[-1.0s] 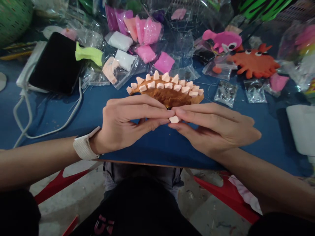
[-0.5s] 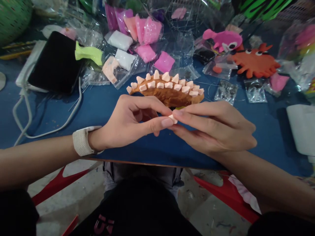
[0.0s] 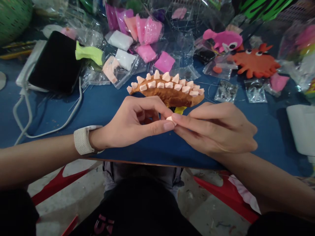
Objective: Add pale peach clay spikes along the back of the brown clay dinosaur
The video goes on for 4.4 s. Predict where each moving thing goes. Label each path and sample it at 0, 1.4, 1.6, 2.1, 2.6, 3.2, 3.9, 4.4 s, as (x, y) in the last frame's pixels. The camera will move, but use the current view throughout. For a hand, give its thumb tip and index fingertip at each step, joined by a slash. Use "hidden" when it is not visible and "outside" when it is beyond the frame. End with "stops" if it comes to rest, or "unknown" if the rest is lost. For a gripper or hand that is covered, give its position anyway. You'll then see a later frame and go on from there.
pale peach clay spike: (171, 121) (173, 120) (173, 122) (175, 126) (177, 127) (176, 129) stops
left hand: (181, 132)/(174, 126) (180, 122)/(169, 120) (182, 126)/(168, 123) (184, 138)/(164, 130) (184, 132)/(169, 132) (182, 130)/(175, 129) (183, 136)/(177, 134) (184, 142)/(174, 133)
right hand: (168, 118)/(170, 116) (168, 121)/(176, 113) (168, 120)/(174, 114) (166, 124)/(171, 121) (168, 123)/(172, 121) (166, 127)/(171, 123) (165, 126)/(173, 125) (164, 124)/(168, 120)

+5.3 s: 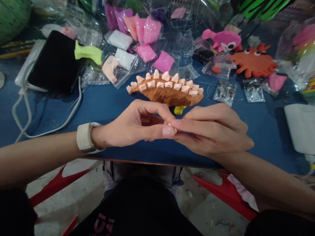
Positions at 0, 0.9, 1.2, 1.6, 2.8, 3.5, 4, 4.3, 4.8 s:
pale peach clay spike: (173, 128) (173, 124) (174, 122) (176, 119) (176, 124) (177, 124) (175, 125) (174, 124) (172, 121)
left hand: (185, 143)/(170, 134) (182, 127)/(171, 129) (174, 117)/(178, 123) (179, 122)/(180, 124) (183, 134)/(173, 130) (182, 139)/(172, 130) (181, 145)/(172, 128) (180, 139)/(172, 128) (173, 128)/(170, 119)
right hand: (165, 131)/(171, 123) (165, 123)/(171, 118) (169, 123)/(178, 115) (172, 118)/(179, 112) (166, 127)/(176, 118) (168, 126)/(175, 118) (165, 127)/(174, 118) (166, 133)/(172, 116) (161, 131)/(169, 115)

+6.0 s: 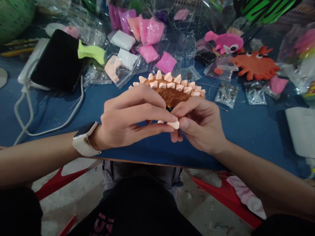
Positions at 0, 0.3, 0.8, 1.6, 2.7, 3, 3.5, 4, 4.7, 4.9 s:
pale peach clay spike: (174, 125) (176, 123) (176, 123) (176, 124) (174, 121) (173, 120) (177, 117) (178, 120) (178, 124) (176, 127)
left hand: (173, 130)/(176, 123) (175, 132)/(174, 119) (176, 130)/(173, 120) (177, 131)/(176, 124) (173, 132)/(176, 120) (172, 129)/(176, 120) (173, 130)/(175, 118) (169, 127)/(173, 121) (176, 132)/(173, 117) (175, 139)/(178, 123)
right hand: (177, 125)/(179, 116) (178, 125)/(182, 117) (177, 126)/(179, 117) (174, 132)/(178, 118) (172, 129)/(174, 112) (173, 122)/(177, 111) (168, 130)/(178, 112) (169, 132)/(179, 111) (167, 142)/(180, 114) (168, 141)/(180, 112)

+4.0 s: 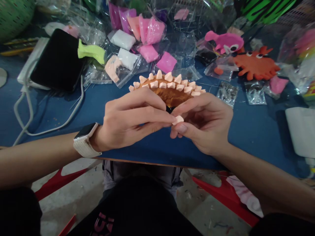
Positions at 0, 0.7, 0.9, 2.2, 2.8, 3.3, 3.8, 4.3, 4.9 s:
pale peach clay spike: (178, 120) (179, 124) (177, 127) (170, 135) (170, 134) (168, 135) (168, 134) (167, 133) (165, 133)
left hand: (170, 127)/(174, 121) (176, 132)/(173, 117) (175, 139)/(178, 123) (172, 143)/(175, 134) (173, 147)/(176, 134) (169, 139)/(172, 134) (171, 137)/(171, 133) (169, 134)/(168, 131) (166, 130)/(166, 130)
right hand: (169, 132)/(180, 111) (168, 142)/(181, 114) (168, 141)/(181, 112) (167, 147)/(167, 107) (167, 145)/(170, 106) (167, 148)/(164, 108) (166, 147)/(163, 108) (165, 145)/(165, 107) (164, 143)/(164, 107)

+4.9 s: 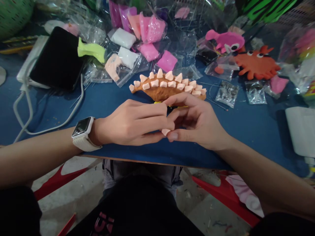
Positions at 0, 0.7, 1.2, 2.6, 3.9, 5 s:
pale peach clay spike: (166, 132) (168, 133) (168, 135) (237, 89) (206, 97) (203, 97)
left hand: (166, 130)/(166, 129) (166, 138)/(173, 135) (170, 144)/(176, 135) (170, 141)/(167, 137) (166, 144)/(165, 140) (166, 133)/(163, 130)
right hand: (165, 142)/(164, 107) (166, 146)/(163, 107) (169, 146)/(160, 107) (219, 95)/(255, 62) (207, 98)/(204, 96) outside

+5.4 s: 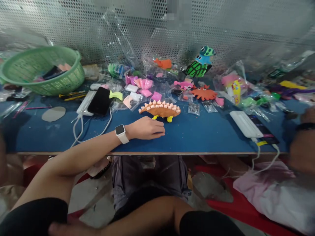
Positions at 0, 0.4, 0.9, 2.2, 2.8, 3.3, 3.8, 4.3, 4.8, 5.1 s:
small pale peach clay piece: hidden hidden hidden (170, 125) (173, 119) (174, 123) (173, 123) (172, 124) (170, 126) (170, 126)
left hand: (164, 133)/(161, 132) (165, 137)/(158, 136) (163, 133)/(160, 132) (171, 123)/(167, 124) (177, 116)/(174, 119) (180, 123)/(173, 123) (178, 124)/(175, 124) (178, 126)/(175, 126) (179, 132)/(171, 127) (179, 131)/(172, 127)

